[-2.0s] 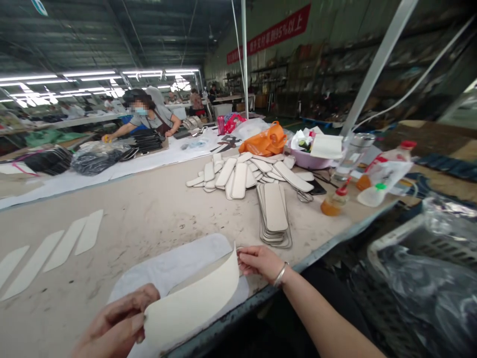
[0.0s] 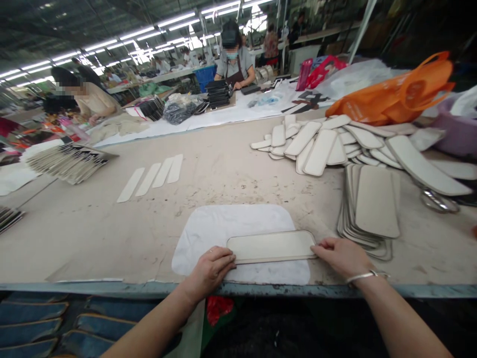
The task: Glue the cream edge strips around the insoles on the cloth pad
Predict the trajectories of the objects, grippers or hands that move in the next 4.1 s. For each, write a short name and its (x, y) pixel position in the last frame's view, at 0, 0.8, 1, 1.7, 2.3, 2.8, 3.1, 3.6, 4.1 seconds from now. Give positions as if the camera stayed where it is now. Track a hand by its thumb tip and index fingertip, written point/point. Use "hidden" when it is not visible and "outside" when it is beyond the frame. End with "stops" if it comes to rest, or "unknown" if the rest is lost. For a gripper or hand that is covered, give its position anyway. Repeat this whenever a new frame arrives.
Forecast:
left hand: (232, 266)/(238, 258) (232, 267)/(238, 261) (232, 266)/(239, 261) (231, 264)/(236, 257) (231, 264)/(236, 259) (230, 265)/(236, 262) (231, 266)/(236, 260) (222, 261)/(228, 250) (276, 286)/(266, 247)
right hand: (313, 247)/(319, 256) (318, 247)/(318, 253) (318, 246)/(318, 254) (315, 246)/(320, 255) (315, 247)/(319, 255) (315, 242)/(318, 236) (253, 291)/(247, 251) (292, 249)/(296, 227) (291, 251)/(295, 227)

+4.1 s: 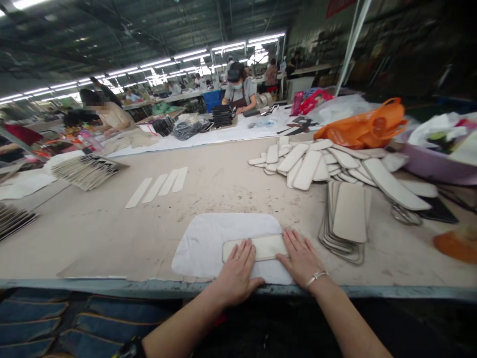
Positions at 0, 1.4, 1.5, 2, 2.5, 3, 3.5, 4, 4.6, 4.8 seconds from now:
beige dark-edged insole: (258, 249) (317, 170) (311, 179) stops
cream strip: (258, 248) (317, 170) (311, 179) stops
beige dark-edged insole: (350, 211) (350, 211) (355, 210) (342, 199) (251, 256) (255, 253) stops
cream strip: (168, 182) (168, 182) (168, 182) (168, 182) (168, 182) (168, 182) (171, 181) (209, 212) (228, 254) (236, 249)
left hand: (264, 282)/(258, 248) (345, 179)/(325, 168) (364, 211)/(342, 192) (331, 207)/(329, 196) (226, 226)/(227, 225) (181, 193)/(178, 191) (181, 189)/(181, 192) (199, 210)/(199, 210) (200, 250)/(202, 239) (208, 248)/(208, 249)
right hand: (280, 254)/(285, 234) (305, 255)/(303, 253) (302, 257)/(302, 255) (301, 258)/(297, 257) (274, 264)/(270, 242) (270, 265)/(265, 244) (268, 264)/(265, 240) (279, 249)/(280, 230) (281, 248)/(277, 245) (289, 250)/(286, 245)

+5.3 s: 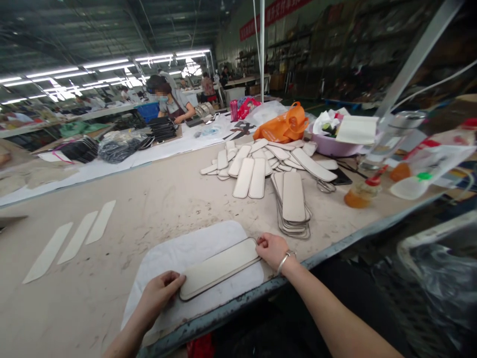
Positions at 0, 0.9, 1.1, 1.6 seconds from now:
left hand: (187, 275)/(181, 286) (182, 306)/(186, 291) (183, 307)/(190, 295) (185, 307)/(191, 295)

